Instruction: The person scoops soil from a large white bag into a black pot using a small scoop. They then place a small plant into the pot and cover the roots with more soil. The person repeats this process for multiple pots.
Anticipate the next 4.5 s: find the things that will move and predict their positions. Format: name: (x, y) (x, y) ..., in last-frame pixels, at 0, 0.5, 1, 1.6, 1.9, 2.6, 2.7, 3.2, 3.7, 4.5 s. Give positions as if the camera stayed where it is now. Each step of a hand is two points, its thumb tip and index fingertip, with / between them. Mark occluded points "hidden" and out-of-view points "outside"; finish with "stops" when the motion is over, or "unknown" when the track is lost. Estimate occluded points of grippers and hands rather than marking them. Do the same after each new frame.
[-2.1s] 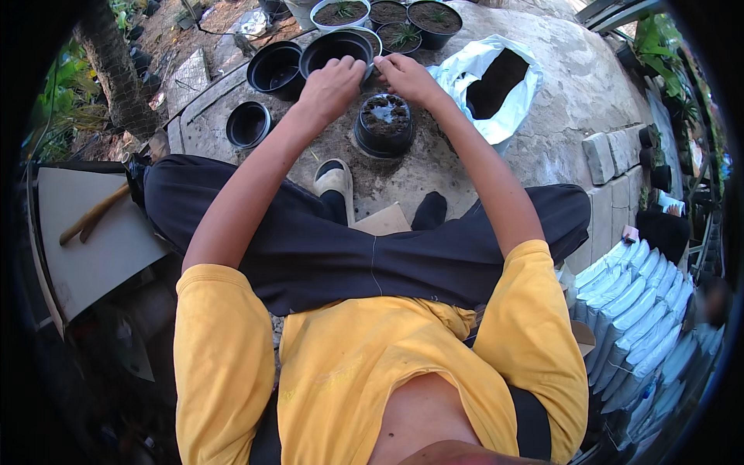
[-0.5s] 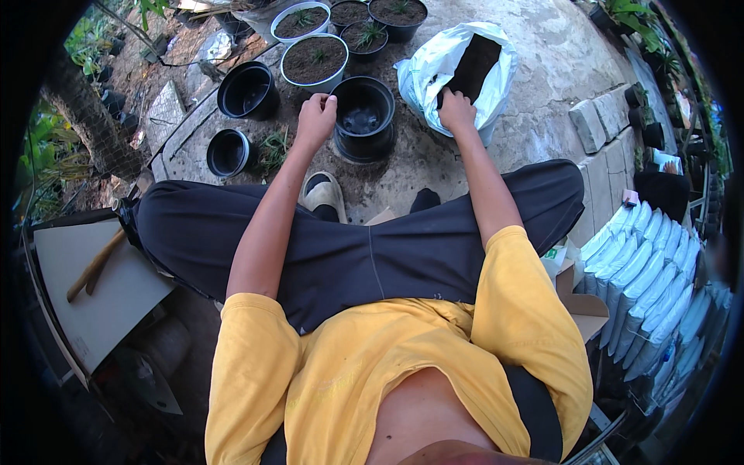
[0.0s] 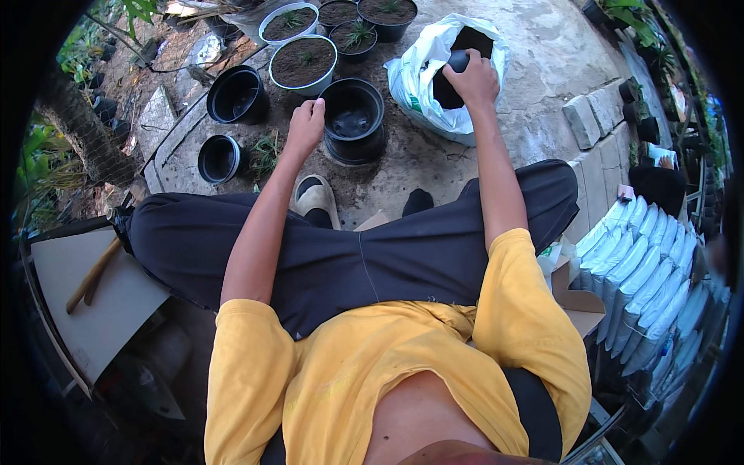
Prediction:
small dark scoop cup: (458, 62) (439, 81) (463, 76) (473, 62) (483, 68) (396, 71) (399, 64) (448, 84) (450, 90) (435, 61)
right hand: (447, 69)/(469, 53) (443, 95)/(445, 76) (452, 79)/(474, 70) (469, 65)/(495, 56) (480, 70)/(504, 63) (401, 91)/(425, 54) (403, 90)/(426, 52) (445, 97)/(462, 73) (442, 98)/(453, 86) (428, 82)/(455, 50)

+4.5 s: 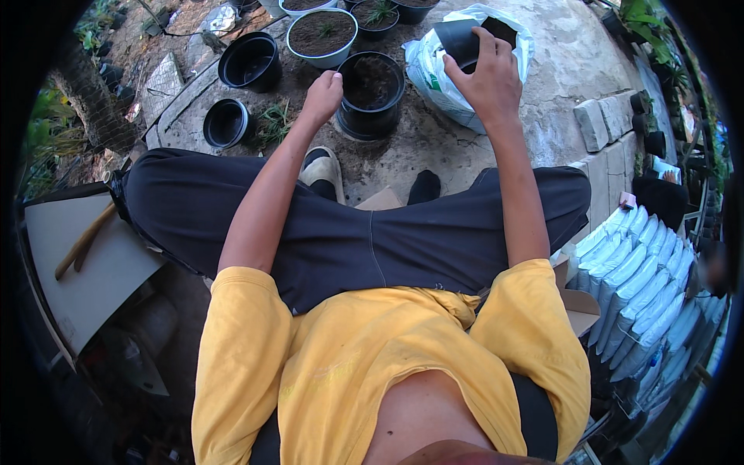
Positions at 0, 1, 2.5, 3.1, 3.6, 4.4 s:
small dark scoop cup: (459, 42) (485, 66) (480, 68) (482, 52) (461, 80) (441, 45)
right hand: (450, 61)/(479, 34) (484, 64)/(507, 64) (480, 65)/(503, 65) (467, 62)/(497, 44) (451, 88)/(464, 76) (449, 51)/(478, 32)

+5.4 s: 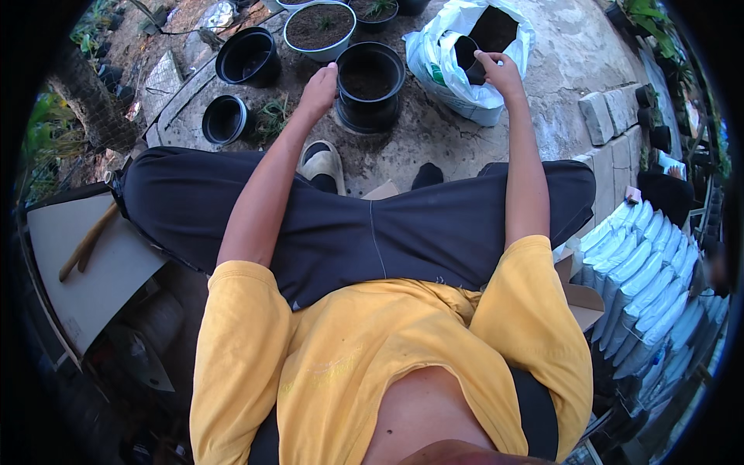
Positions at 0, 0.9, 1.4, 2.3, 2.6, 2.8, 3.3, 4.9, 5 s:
black plastic plant pot: (370, 74) (372, 72) (383, 68) stops
small dark scoop cup: (471, 55) (484, 52) (462, 68) (474, 30) (466, 63) (457, 70) (480, 52) (454, 38) (444, 41)
left hand: (332, 65)/(336, 76) (328, 69)/(339, 91) (336, 71)/(348, 90) (345, 59)/(350, 66) (352, 65)/(350, 65) stops
right hand: (473, 53)/(483, 58) (472, 61)/(499, 44) (447, 70)/(462, 64) (462, 44)/(495, 24) (461, 76)/(475, 60) (449, 79)/(460, 67) (493, 50)/(509, 53) (470, 44)/(487, 33) (459, 48)/(480, 31)

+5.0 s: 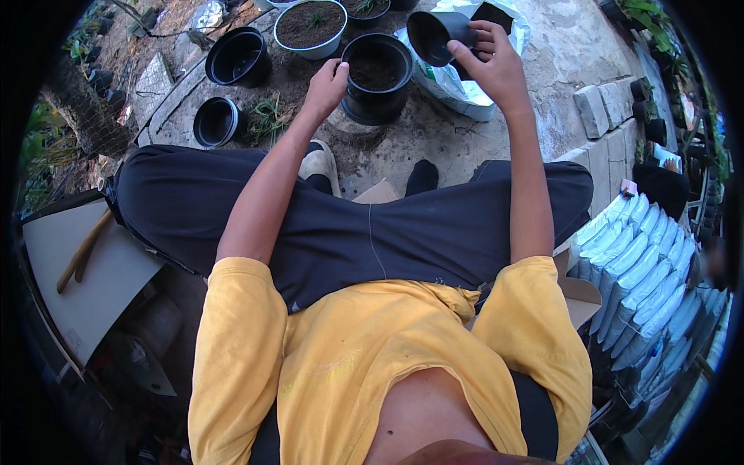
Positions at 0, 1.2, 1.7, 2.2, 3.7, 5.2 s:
small dark scoop cup: (439, 37) (477, 47) (447, 25) (453, 68) (458, 66) (475, 50)
right hand: (455, 45)/(476, 27) (490, 46)/(506, 48) (439, 46)/(465, 20) (449, 80)/(458, 62) (452, 77)/(465, 61) (473, 55)/(497, 39)

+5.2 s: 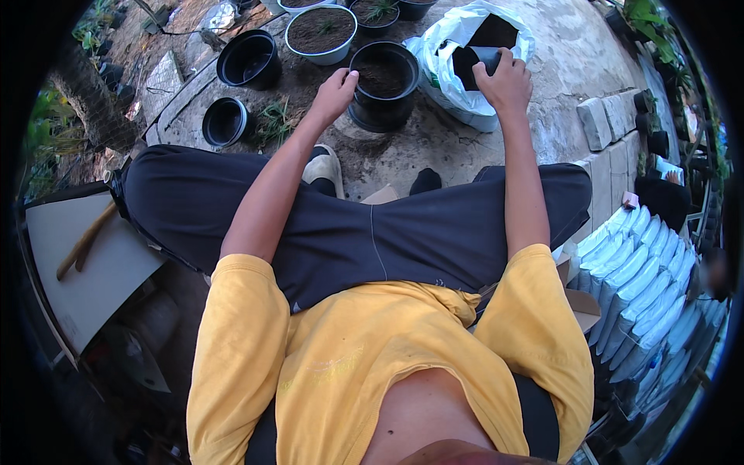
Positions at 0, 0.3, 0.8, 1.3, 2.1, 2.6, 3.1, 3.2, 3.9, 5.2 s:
small dark scoop cup: (481, 62) (463, 73) (462, 76) (483, 55) (486, 63) (465, 73) (460, 74) stops
left hand: (355, 72)/(354, 78) (356, 72)/(355, 77) (357, 72)/(356, 79) (356, 69)/(356, 79) (357, 73)/(354, 71) (380, 84)/(371, 70) (397, 79)/(382, 82) (404, 76)/(395, 78) (407, 77)/(389, 72) (390, 70)/(398, 67)
right hand: (479, 66)/(504, 51) (455, 84)/(474, 68) (452, 81)/(458, 68) (490, 56)/(515, 55) (476, 71)/(508, 56) (456, 85)/(479, 66) (451, 87)/(473, 67) (450, 86)/(472, 66) stops

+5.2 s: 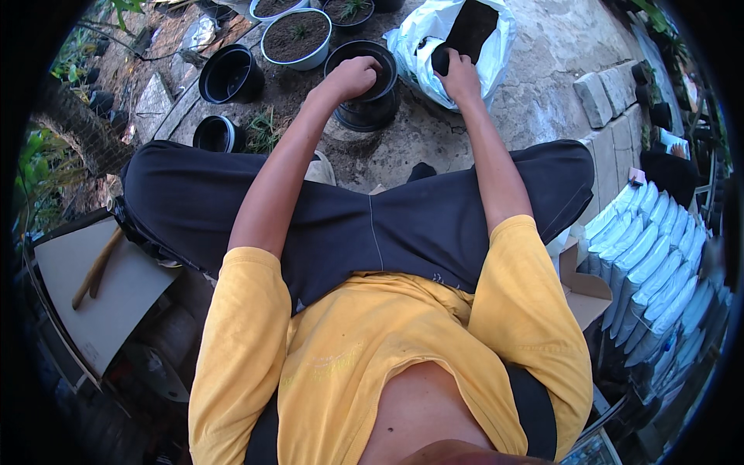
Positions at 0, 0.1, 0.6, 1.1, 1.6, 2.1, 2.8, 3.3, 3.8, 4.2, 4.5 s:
small dark scoop cup: (442, 60) (442, 60) (449, 50) (406, 35) (447, 55) (449, 61) (405, 36) (447, 60) (445, 57) (462, 36) (402, 36)
left hand: (367, 68)/(376, 63) (362, 58)/(373, 52) (314, 53)/(313, 47) (328, 67)/(327, 68) (334, 74)/(333, 72) (332, 73)/(333, 67) (329, 74)/(329, 65) (331, 74)/(330, 66) stops
right hand: (433, 69)/(452, 47) (432, 71)/(448, 51) (458, 49)/(470, 47) (412, 52)/(434, 18) (440, 68)/(460, 48) (435, 64)/(448, 57) (417, 52)/(440, 18) (441, 74)/(457, 52) (439, 57)/(452, 51) (475, 35)/(492, 30) (416, 51)/(435, 16)

